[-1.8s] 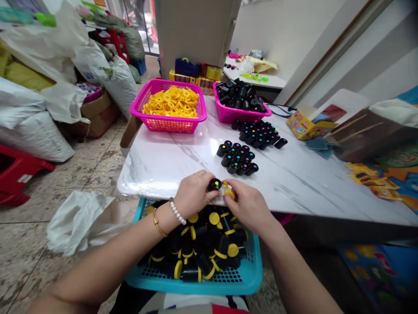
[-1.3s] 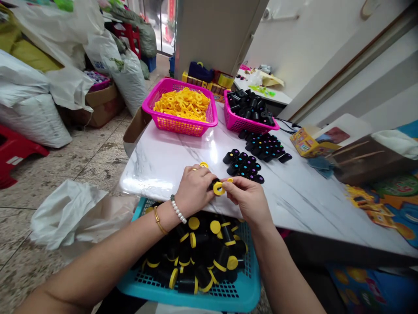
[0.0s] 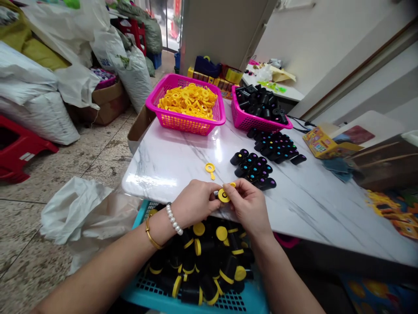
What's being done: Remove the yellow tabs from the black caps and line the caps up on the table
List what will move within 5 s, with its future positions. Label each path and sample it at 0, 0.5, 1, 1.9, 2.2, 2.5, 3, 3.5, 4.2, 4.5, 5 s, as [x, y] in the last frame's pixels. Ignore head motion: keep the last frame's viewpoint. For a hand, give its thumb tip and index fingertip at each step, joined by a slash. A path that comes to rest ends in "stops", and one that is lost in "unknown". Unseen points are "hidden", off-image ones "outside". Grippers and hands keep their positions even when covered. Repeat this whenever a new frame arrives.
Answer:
black cap with yellow dot: [219, 197] [222, 201] [221, 199] [221, 194] [222, 204] [226, 243] hidden hidden hidden hidden hidden
yellow ring tab: [224, 194] [225, 195] [225, 193] [226, 194] [227, 200] [234, 236] hidden hidden hidden hidden hidden
yellow ring tab: [210, 167] [210, 167] [210, 167] [210, 167] [210, 167] [212, 170] [248, 201] [251, 208] [221, 189] stops
black cap with colored dot: hidden hidden hidden hidden hidden hidden hidden [242, 170] [214, 190] stops
left hand: [221, 201]/[225, 203] [226, 187]/[219, 201] [226, 187]/[220, 200] [230, 201]/[228, 194] [222, 211]/[220, 204] [209, 180]/[212, 169] [244, 203]/[237, 199] [242, 178]/[242, 169] [217, 196]/[221, 191] [223, 193]/[219, 197] [222, 194]/[221, 183]
right hand: [224, 183]/[229, 192] [225, 185]/[228, 193] [224, 195]/[224, 190] [223, 190]/[226, 186] [223, 212]/[222, 196] [227, 249]/[225, 231] [244, 208]/[242, 192] [245, 208]/[241, 205] [220, 182]/[220, 183] [219, 183]/[221, 186] [221, 183]/[222, 187]

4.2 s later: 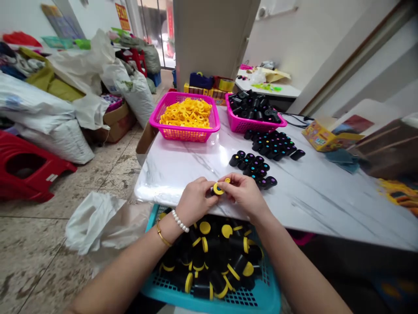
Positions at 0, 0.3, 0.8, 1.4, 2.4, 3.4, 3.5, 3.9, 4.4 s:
yellow ring tab: [219, 188] [215, 188] [216, 189] [215, 189] [238, 188] hidden hidden hidden hidden
black cap with colored dot: [214, 191] [212, 190] [213, 192] [213, 193] [229, 191] hidden hidden hidden hidden
black cap with yellow dot: [234, 160] [234, 160] [234, 160] [234, 160] [234, 160] [235, 160] [233, 158] [225, 167] [227, 171]
left hand: [218, 196]/[221, 191] [221, 192]/[219, 197] [221, 194]/[219, 183] [219, 194]/[217, 192] [236, 199]/[226, 196] [238, 164]/[232, 153] [237, 164]/[233, 156] [227, 173]/[226, 166] [229, 177]/[227, 168]
right hand: [218, 182]/[219, 183] [217, 183]/[220, 187] [219, 183]/[221, 187] [217, 181]/[220, 184] [235, 187]/[234, 190] [237, 232]/[232, 233] [240, 224]/[235, 227] [197, 114]/[200, 116] [188, 131]/[186, 120]

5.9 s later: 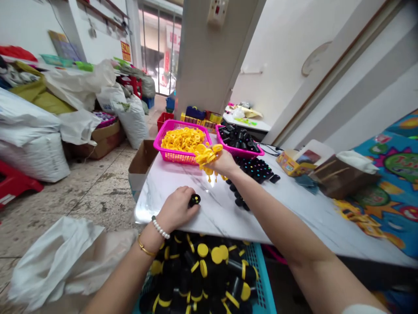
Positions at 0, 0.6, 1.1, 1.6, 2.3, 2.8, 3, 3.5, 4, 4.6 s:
black cap with yellow dot: [195, 200] [193, 203] [191, 210] [205, 218] [206, 218] [200, 220] [200, 220] [201, 218] [204, 221] [208, 228]
bunch of yellow ring tabs: [208, 159] [200, 181] stops
yellow ring tab: hidden hidden [206, 216] [215, 215] [218, 209] [208, 217] stops
left hand: [196, 204]/[195, 199] [194, 210]/[193, 201] [192, 215]/[191, 207] [210, 225]/[203, 216] [211, 226]/[206, 215] [210, 226]/[206, 215] [209, 226]/[205, 217] [210, 225]/[205, 220] [212, 222]/[211, 226] [212, 226]/[211, 217]
right hand: [206, 163]/[205, 157] [207, 182]/[207, 166] [217, 192]/[210, 188] [220, 221]/[214, 216] [219, 211]/[215, 196] [207, 213]/[205, 209] [207, 213]/[205, 211] [208, 211]/[206, 211] [208, 212]/[207, 211] [209, 213]/[212, 214]

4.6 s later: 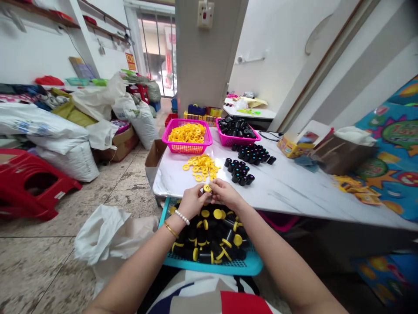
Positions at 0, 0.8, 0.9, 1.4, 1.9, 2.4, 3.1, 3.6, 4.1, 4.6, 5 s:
yellow ring tab: hidden hidden hidden hidden [200, 180] [251, 190] [230, 193] [226, 192] stops
black cap with colored dot: hidden hidden hidden hidden hidden [238, 176] [223, 193] [222, 195] [226, 196] [222, 195] [222, 194]
left hand: [210, 194]/[210, 189] [210, 195]/[209, 193] [210, 195]/[209, 193] [206, 202]/[208, 196] [202, 182]/[201, 185] [243, 180]/[236, 176] [227, 198]/[227, 191] [227, 198]/[224, 196] [225, 187]/[225, 198] [225, 198]/[228, 199] [227, 196]/[229, 199]
right hand: [206, 185]/[209, 186] [206, 190]/[201, 186] [206, 190]/[202, 187] [209, 193]/[202, 188] [225, 224]/[217, 217] [251, 188]/[250, 188] [232, 190]/[227, 186] [225, 188]/[229, 190] stops

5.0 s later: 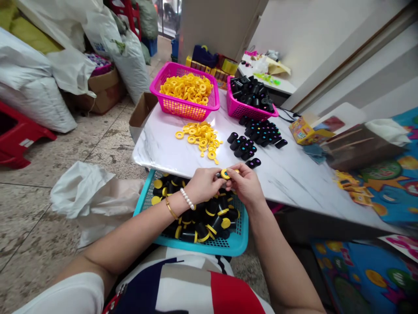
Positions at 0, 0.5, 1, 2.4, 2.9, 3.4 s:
black cap with colored dot: [219, 176] [225, 184] [223, 181] hidden hidden hidden
left hand: [225, 181]/[227, 183] [228, 173]/[226, 178] [237, 186]/[233, 187] [207, 210]/[215, 197] unknown
right hand: [228, 171]/[231, 172] [232, 171]/[229, 173] [230, 174]/[228, 169] [221, 163]/[212, 152] [211, 165]/[216, 153] [218, 186]/[219, 178]

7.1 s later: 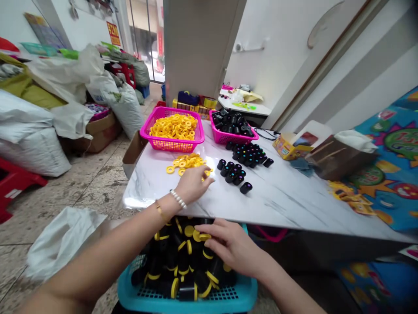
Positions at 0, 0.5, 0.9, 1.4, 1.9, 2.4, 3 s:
yellow ring tab: [204, 235] [220, 224] hidden hidden hidden hidden hidden
black cap with purple dot: [203, 242] [218, 231] hidden hidden hidden hidden hidden
black cap with purple dot: [221, 164] [216, 164] [195, 195] [196, 196] [195, 197] [195, 198] [198, 203]
yellow ring tab: hidden hidden [202, 180] [207, 216] [197, 194] [196, 195] [199, 199]
left hand: [212, 179]/[211, 171] [217, 170]/[217, 163] [198, 201]/[196, 191] [200, 202]/[197, 192] [199, 204]/[199, 194] [200, 204]/[196, 198] [201, 190]/[203, 202]
right hand: [207, 241]/[197, 230] [226, 232]/[216, 225] [206, 188]/[202, 179] [211, 215]/[207, 215] [195, 193]/[200, 192] [195, 193]/[198, 192] [198, 194]/[201, 192]

